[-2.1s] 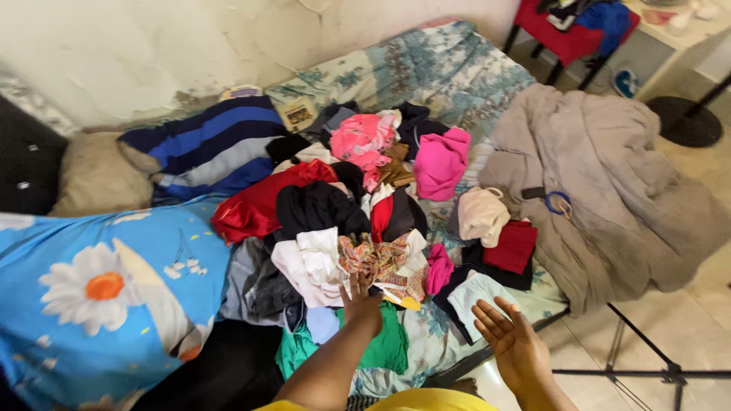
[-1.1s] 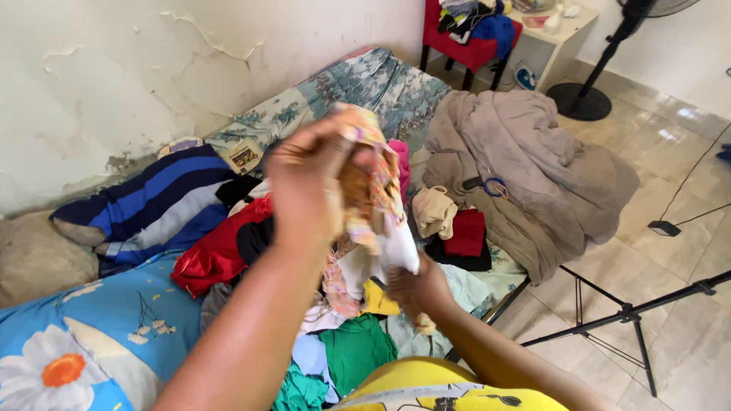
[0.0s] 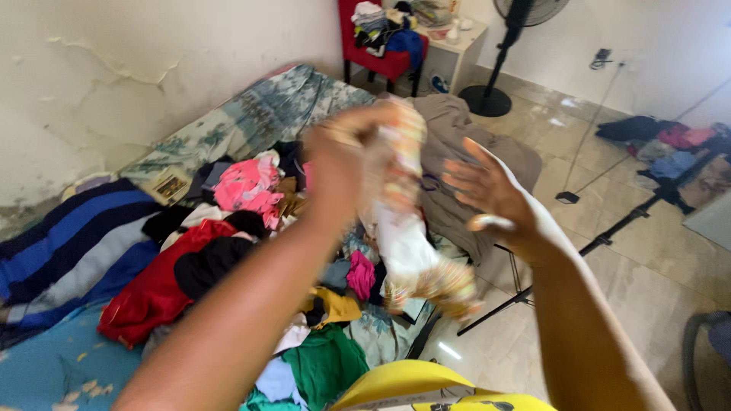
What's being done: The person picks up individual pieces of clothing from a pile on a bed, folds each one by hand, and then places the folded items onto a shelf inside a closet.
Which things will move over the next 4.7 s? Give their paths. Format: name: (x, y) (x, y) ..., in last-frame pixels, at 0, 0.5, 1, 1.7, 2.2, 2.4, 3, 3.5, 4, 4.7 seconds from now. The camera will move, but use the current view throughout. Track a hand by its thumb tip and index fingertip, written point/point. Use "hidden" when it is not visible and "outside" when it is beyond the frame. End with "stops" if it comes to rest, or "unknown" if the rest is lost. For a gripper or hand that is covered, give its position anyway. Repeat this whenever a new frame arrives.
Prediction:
floral garment with cream lining: (402, 223) (441, 229) (436, 295) (431, 277) (362, 281) (356, 299) (386, 304) (403, 309) (400, 262) (432, 294)
left hand: (389, 147)/(397, 119) (405, 274)/(402, 260) (416, 287)/(414, 263) (359, 255)/(356, 253) (359, 304)/(364, 258) (351, 293)/(370, 263) (368, 231)/(370, 222) (396, 295)/(402, 301) (374, 245)/(395, 241) (396, 286)/(385, 268)
right hand: (462, 212)/(468, 161) (511, 146)/(502, 118) (421, 272)/(424, 253) (497, 228)/(502, 234) (376, 289)/(372, 262) (382, 301)/(385, 240) (394, 317)/(413, 313) (414, 286)/(412, 279) (470, 281)/(455, 279) (450, 295)/(442, 288)

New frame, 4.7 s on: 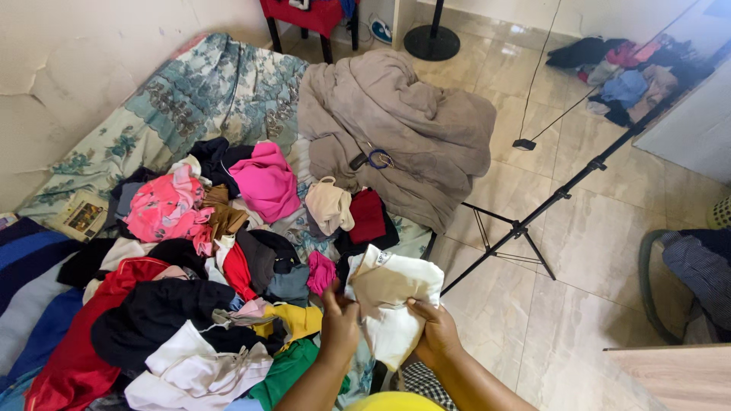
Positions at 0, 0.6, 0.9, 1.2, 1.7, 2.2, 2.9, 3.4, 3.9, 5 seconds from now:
floral garment with cream lining: (393, 303) (409, 241) (395, 206) (399, 183) (397, 182) (390, 194) stops
white garment: (196, 371) (196, 371) (196, 371) (196, 371) (196, 371) (196, 371) (228, 378) (244, 355) (352, 281) (390, 289)
left hand: (355, 301)/(341, 281) (391, 223)/(377, 204) (374, 224)/(365, 213) (337, 223)/(337, 219) (381, 209)/(379, 186) (339, 214)/(342, 205) (244, 390)/(234, 389) (249, 321)/(242, 319) (288, 297)/(291, 268) (341, 252)/(323, 241)
right hand: (411, 301)/(404, 291) (418, 248)/(407, 244) (411, 208)/(406, 205) (389, 201)/(414, 182) (381, 202)/(391, 186) (365, 200)/(357, 194) (305, 337)/(300, 342) (289, 329)/(284, 307) (401, 233)/(397, 225) (419, 267)/(426, 257)

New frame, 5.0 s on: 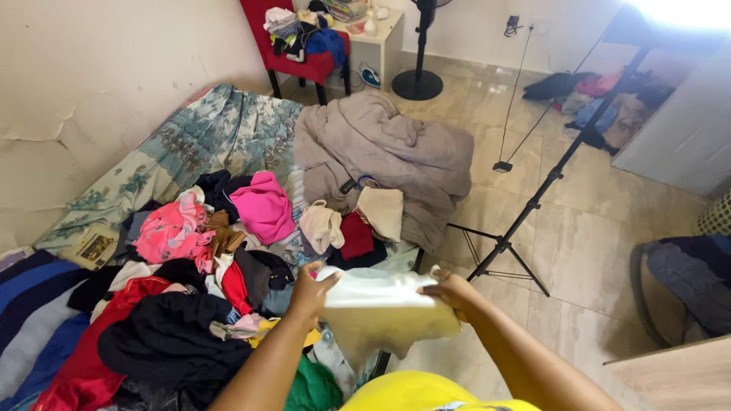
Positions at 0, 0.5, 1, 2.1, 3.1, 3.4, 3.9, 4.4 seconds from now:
white garment: (386, 308) (376, 288) (440, 264) (379, 301) (366, 315) (355, 303) (349, 257) (337, 226)
left hand: (339, 275)/(321, 265) (303, 275)/(303, 263) (323, 274)/(322, 251) (382, 268)/(377, 253) (339, 299)/(363, 295) (336, 295)/(345, 286) (330, 247)/(338, 247) (335, 247)/(330, 252)
right hand: (417, 289)/(425, 281) (453, 263)/(451, 245) (550, 206)/(547, 184) (399, 296)/(398, 267) (382, 310)/(370, 308) (369, 295)/(374, 288) (357, 255)/(359, 253) (342, 221)/(352, 201)

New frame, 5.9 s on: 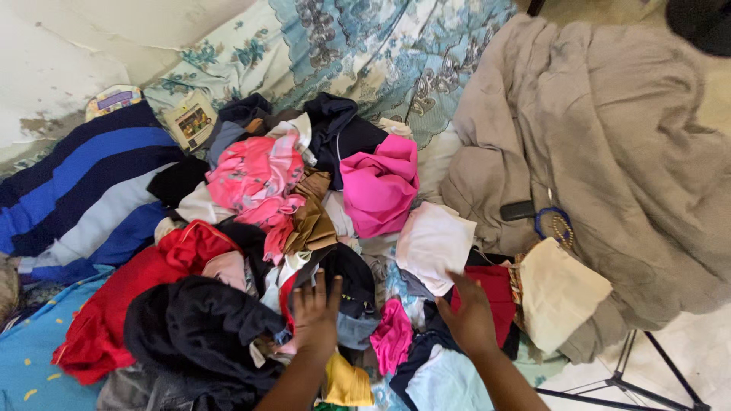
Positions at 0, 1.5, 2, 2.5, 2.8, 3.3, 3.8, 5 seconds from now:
black garment: (203, 333) outside outside outside outside hidden outside hidden
left hand: (327, 314)/(333, 278) outside outside outside outside unknown
right hand: (437, 300)/(449, 272) outside outside outside outside outside outside unknown

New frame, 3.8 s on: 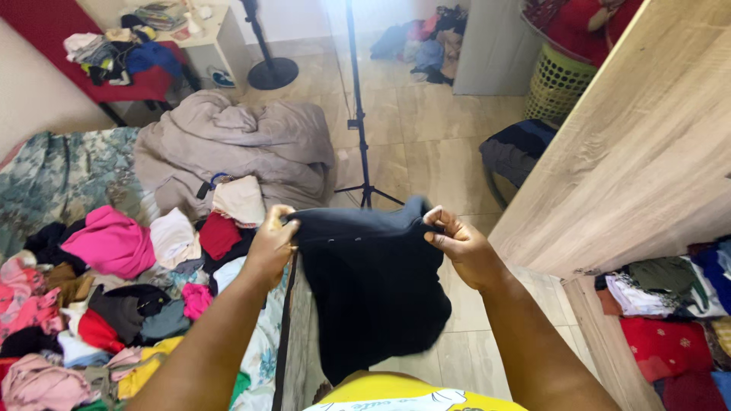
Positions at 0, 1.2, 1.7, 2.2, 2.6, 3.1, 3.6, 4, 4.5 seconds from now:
black garment: (371, 285) (353, 262) (351, 251) (355, 264) (355, 266) (353, 268) (360, 251) (345, 254) (359, 246)
left hand: (300, 223)/(298, 215) (381, 165)/(373, 153) (354, 238)/(373, 172) (339, 235)/(355, 219) (310, 237)/(359, 236) (325, 257)/(359, 254) (320, 218)/(352, 214) (337, 216)/(351, 208) (344, 231)/(368, 230)
right hand: (426, 239)/(425, 230) (403, 179)/(410, 161) (384, 238)/(387, 222) (412, 249)/(402, 239) (413, 231)/(398, 222) (404, 216)/(390, 213) (381, 179)/(382, 178) (405, 218)/(430, 201) (426, 266)/(388, 239)

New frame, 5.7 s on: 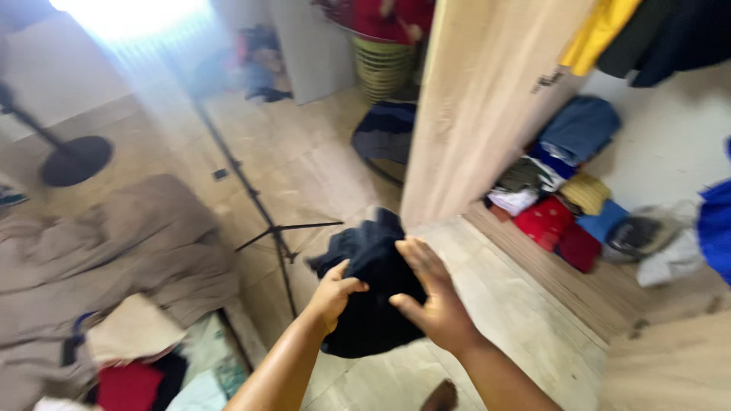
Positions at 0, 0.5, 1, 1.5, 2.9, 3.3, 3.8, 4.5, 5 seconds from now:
black garment: (371, 285) (506, 315) (579, 303) (625, 237) (624, 211) (629, 214) (544, 234) stops
left hand: (359, 282)/(364, 260) (486, 293)/(508, 277) (570, 274)/(594, 262) (616, 215)/(624, 202) (606, 237)/(623, 216) (613, 238)/(626, 217) (613, 194)/(625, 195) (556, 172)/(567, 166) (397, 248)/(395, 233)
right hand: (401, 291)/(420, 239) (553, 295)/(504, 283) (616, 296)/(586, 284) (650, 242)/(632, 240) (618, 211)/(643, 201) (617, 217)/(640, 207) (669, 229)/(653, 214) (625, 193)/(597, 180) (453, 216)/(422, 224)

